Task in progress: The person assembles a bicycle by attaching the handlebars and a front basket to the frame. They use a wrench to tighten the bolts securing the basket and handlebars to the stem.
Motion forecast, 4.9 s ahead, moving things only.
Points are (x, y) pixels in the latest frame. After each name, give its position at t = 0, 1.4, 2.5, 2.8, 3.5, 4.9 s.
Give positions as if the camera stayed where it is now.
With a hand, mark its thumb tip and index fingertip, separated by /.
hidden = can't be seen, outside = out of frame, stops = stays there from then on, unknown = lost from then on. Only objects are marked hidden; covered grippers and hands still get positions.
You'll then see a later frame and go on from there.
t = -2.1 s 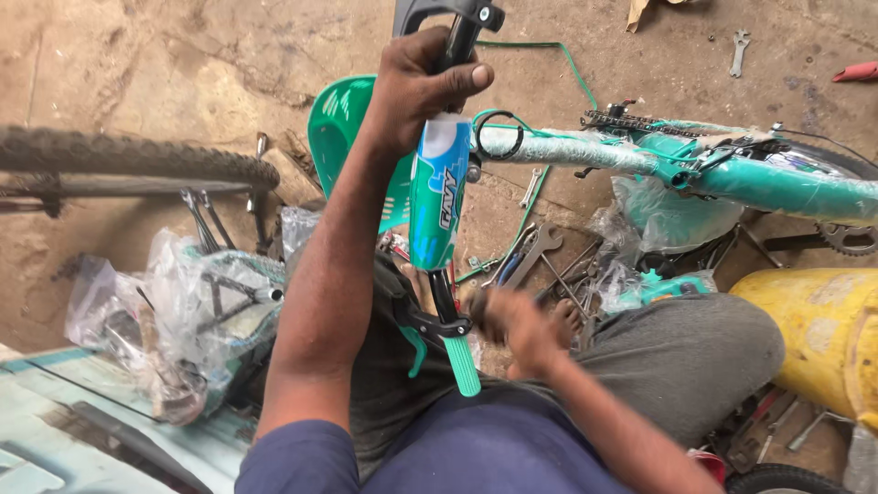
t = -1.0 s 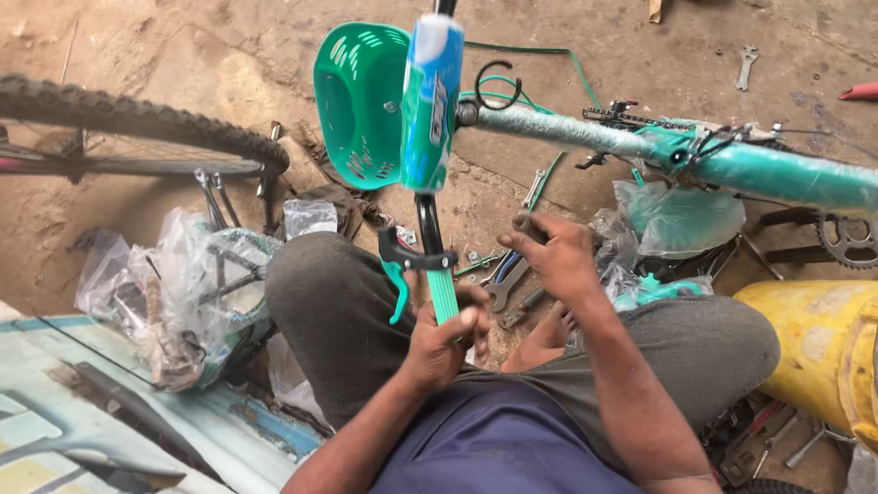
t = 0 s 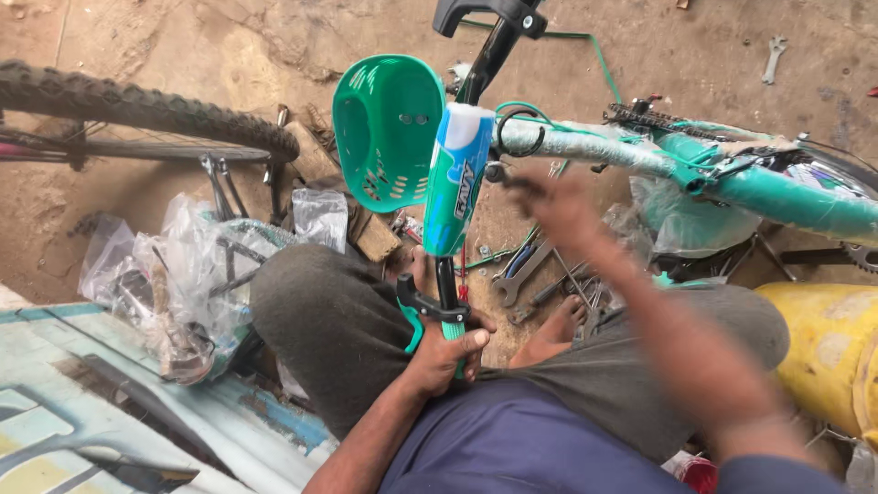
left hand: (484, 342)/(485, 332) (474, 333)/(484, 331) (480, 338)/(485, 338) (485, 340)/(489, 336) (489, 349)/(489, 340) (470, 364)/(475, 347)
right hand: (503, 195)/(502, 182) (513, 182)/(512, 175) (502, 199)/(512, 194) (504, 217)/(498, 227) (509, 202)/(509, 200) (509, 178)/(510, 191)

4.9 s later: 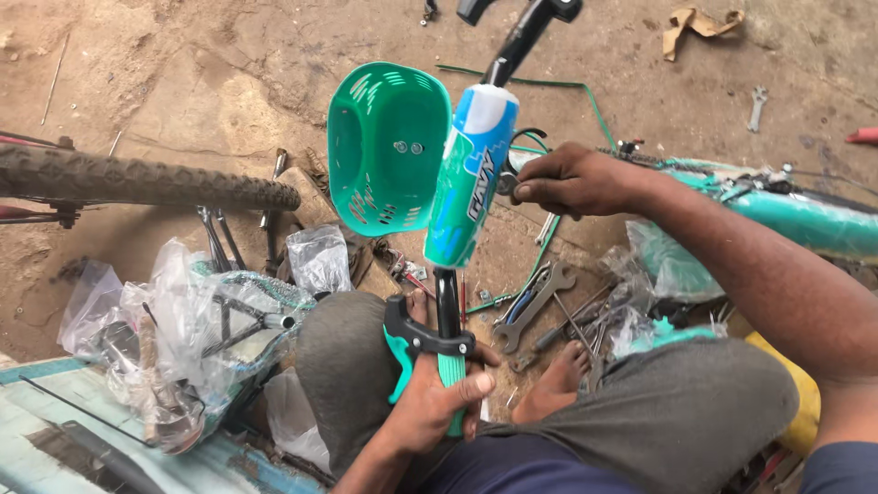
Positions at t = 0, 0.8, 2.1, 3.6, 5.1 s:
teal child's bicycle with handlebar and basket: (604, 159) (603, 169) (596, 181) (600, 183) (629, 131)
small metal socket wrench: (509, 182) (535, 206) (483, 196) hidden hidden
left hand: (489, 378)/(491, 362) (488, 413)/(509, 401) (467, 378)/(469, 363) (539, 347)/(532, 338) (537, 334)/(549, 286)
right hand: (522, 195)/(522, 206) (519, 232)/(524, 237) (495, 215)/(494, 216) (515, 290)/(507, 268) (509, 130)/(521, 100)

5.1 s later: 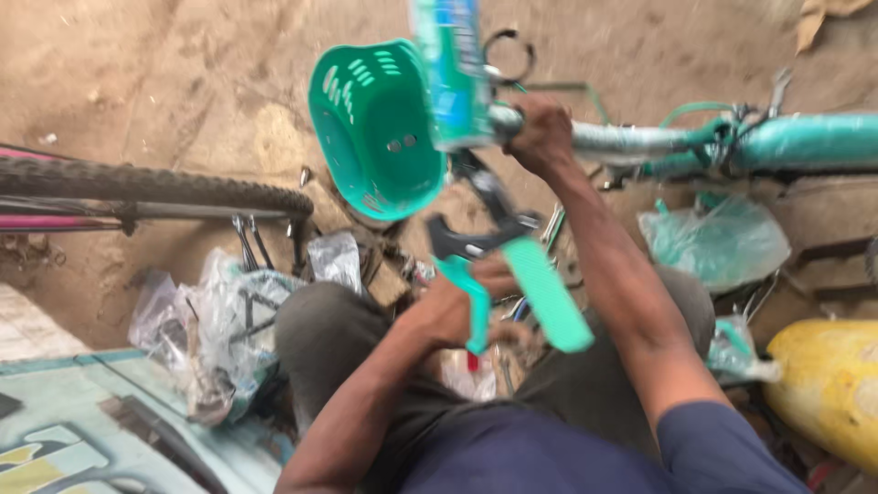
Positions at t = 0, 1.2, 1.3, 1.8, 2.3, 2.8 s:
teal child's bicycle with handlebar and basket: (604, 139) (671, 200) (638, 190) (575, 117) (570, 114) (632, 144)
left hand: (515, 332)/(524, 285) (546, 257)/(552, 247) (578, 264)/(584, 249) (566, 172)/(562, 174) (545, 168)/(549, 154) (497, 151)/(519, 151)
right hand: (503, 147)/(511, 119) (741, 155)/(744, 122) (680, 149)/(694, 113) (633, 166)/(644, 163) (663, 129)/(648, 118) (737, 151)/(714, 138)

